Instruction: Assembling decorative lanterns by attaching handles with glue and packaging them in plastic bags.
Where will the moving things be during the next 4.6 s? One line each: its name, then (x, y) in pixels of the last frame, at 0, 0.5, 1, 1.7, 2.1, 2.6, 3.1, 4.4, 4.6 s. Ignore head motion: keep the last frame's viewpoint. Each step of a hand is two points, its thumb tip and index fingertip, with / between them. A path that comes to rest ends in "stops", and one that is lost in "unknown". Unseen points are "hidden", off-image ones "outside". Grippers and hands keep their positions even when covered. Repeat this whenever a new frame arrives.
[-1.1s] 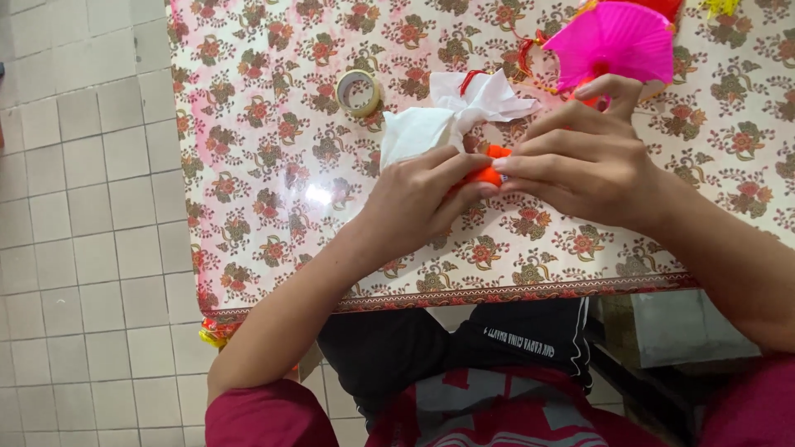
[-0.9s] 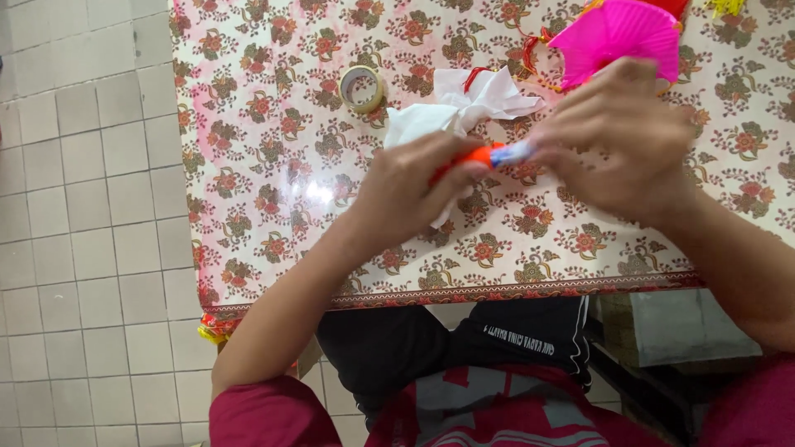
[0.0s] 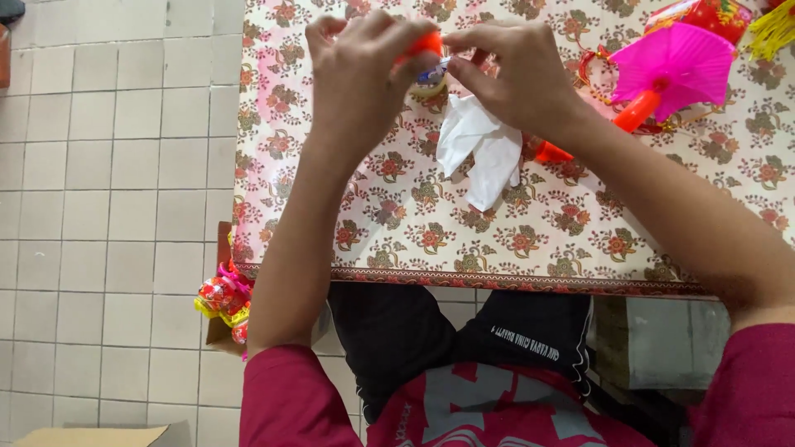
orange plastic handle tube: (410, 47) (412, 54) (307, 28) (359, 26) (486, 93) (518, 132) (519, 133) (513, 138) (528, 131)
orange handle cap with wire: (551, 153) (551, 153) (551, 153) (551, 153) (550, 145) (580, 139) (566, 139) (588, 150) (593, 145)
left hand: (432, 52)/(432, 33) (464, 70)/(466, 69) outside/(335, 17) (363, 3)/(357, 49) (495, 99)/(505, 72) (528, 142)/(518, 133) (533, 142)/(533, 126) (538, 173)/(498, 106) (536, 143)/(512, 113)
right hand: (447, 68)/(441, 44) (485, 89)/(459, 77) (462, 68)/(443, 64) (488, 45)/(464, 31) (537, 169)/(543, 125) (563, 141)/(581, 124) (560, 147)/(572, 127) (572, 163)/(585, 132) (577, 158)/(584, 125)

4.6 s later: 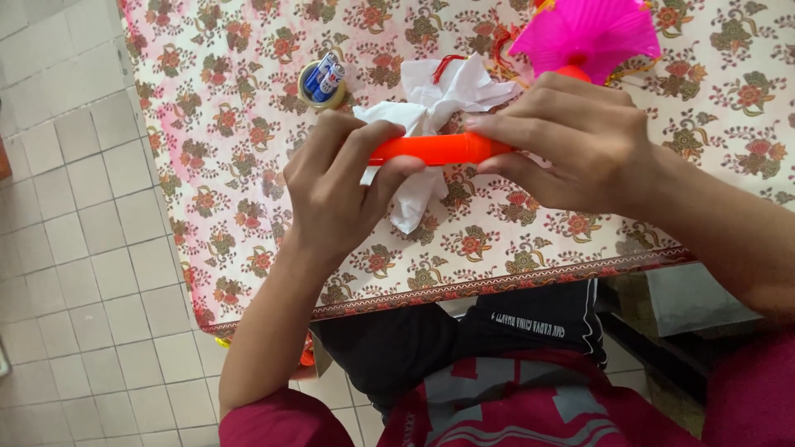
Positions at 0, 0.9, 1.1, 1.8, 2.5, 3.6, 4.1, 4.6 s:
orange plastic handle tube: (412, 150) (415, 145) (420, 148) (420, 147) (418, 146) (377, 106) (371, 97) (306, 119)
orange handle cap with wire: (489, 148) (493, 133) (495, 133) (495, 134) (494, 134) (433, 87) (402, 69) (242, 71)
red lantern with pink canopy: (586, 32) (586, 32) (586, 32) (586, 32) (586, 32) hidden (546, 34) (438, 45)
left hand: (418, 167)/(394, 131) (420, 151)/(407, 129) (419, 148)/(401, 137) (431, 154)/(403, 133) (425, 151)/(404, 132) (381, 113)/(373, 96) (376, 117)/(376, 104) (390, 149)/(333, 76)
right hand: (476, 166)/(475, 126) (483, 151)/(481, 106) (489, 149)/(480, 103) (483, 152)/(487, 106) (480, 153)/(488, 110) unknown

